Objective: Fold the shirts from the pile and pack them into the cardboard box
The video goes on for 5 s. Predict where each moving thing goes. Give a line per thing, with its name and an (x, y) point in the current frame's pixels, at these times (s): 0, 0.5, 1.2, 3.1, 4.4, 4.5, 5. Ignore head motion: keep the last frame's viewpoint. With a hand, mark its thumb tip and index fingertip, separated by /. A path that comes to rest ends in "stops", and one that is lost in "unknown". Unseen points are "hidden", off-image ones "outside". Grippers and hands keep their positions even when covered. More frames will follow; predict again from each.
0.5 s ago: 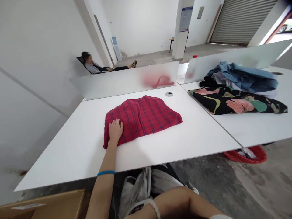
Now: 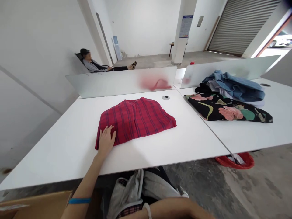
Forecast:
red plaid shirt: (134, 120) (134, 121) (137, 147) (133, 132) (126, 137) (126, 137) (130, 137)
left hand: (115, 132)/(114, 127) (102, 143)/(94, 140) unknown

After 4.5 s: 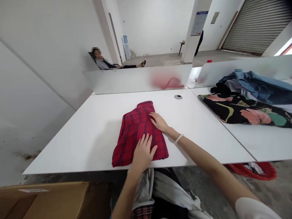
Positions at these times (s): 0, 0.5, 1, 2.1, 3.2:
red plaid shirt: (139, 134) (143, 135) (144, 150) outside outside
left hand: (154, 145)/(151, 136) (132, 119)/(128, 118) (119, 129)/(120, 127) outside (70, 196)/(77, 185)
right hand: (151, 118)/(148, 114) (149, 114)/(148, 112) (142, 115)/(140, 114) outside (85, 164)/(83, 167)

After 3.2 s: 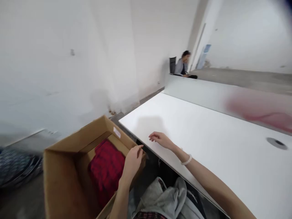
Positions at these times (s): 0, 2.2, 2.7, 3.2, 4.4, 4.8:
black floral shirt: hidden hidden outside outside outside (287, 148)

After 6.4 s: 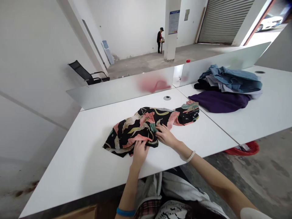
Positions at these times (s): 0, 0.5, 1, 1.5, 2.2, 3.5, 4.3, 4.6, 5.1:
black floral shirt: (145, 128) (146, 131) (148, 130) (150, 131) (151, 129) (139, 147) stops
left hand: (147, 145)/(149, 141) (137, 153)/(140, 147) (125, 138)/(128, 129) (127, 129)/(132, 130) (134, 134)/(133, 130) (115, 141)/(114, 139) (136, 161)/(134, 150) stops
right hand: (157, 135)/(155, 136) (157, 144)/(147, 132) (166, 130)/(153, 126) (158, 147)/(147, 126) (159, 116)/(160, 120) (150, 113)/(148, 109) (200, 120)/(198, 123) (216, 110)/(218, 109) (147, 129)/(144, 125)

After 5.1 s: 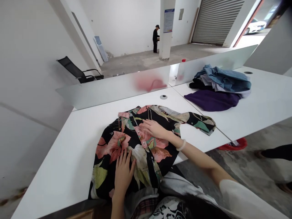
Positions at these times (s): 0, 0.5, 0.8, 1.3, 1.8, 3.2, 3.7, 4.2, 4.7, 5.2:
black floral shirt: (138, 148) (138, 148) (137, 141) (136, 135) (134, 131) (134, 130) (134, 131) (134, 131) (136, 131) (139, 132)
left hand: (134, 161)/(131, 150) (129, 167)/(126, 157) (117, 168)/(115, 161) (102, 179)/(104, 180) (73, 160)/(72, 161) (131, 163)/(134, 158) unknown
right hand: (144, 129)/(141, 125) (130, 119)/(129, 114) (130, 115)/(129, 110) unknown

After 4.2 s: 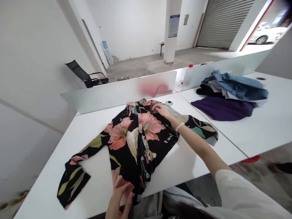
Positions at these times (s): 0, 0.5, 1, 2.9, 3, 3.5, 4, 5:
black floral shirt: (138, 140) (139, 139) (143, 142) (145, 149) stops
right hand: (157, 109)/(152, 110) (179, 133)/(175, 128) (185, 128)/(184, 127) (168, 176)/(161, 170) (170, 180)/(161, 171) (170, 180)/(160, 170) (169, 182)/(165, 180) (155, 170)/(149, 158)

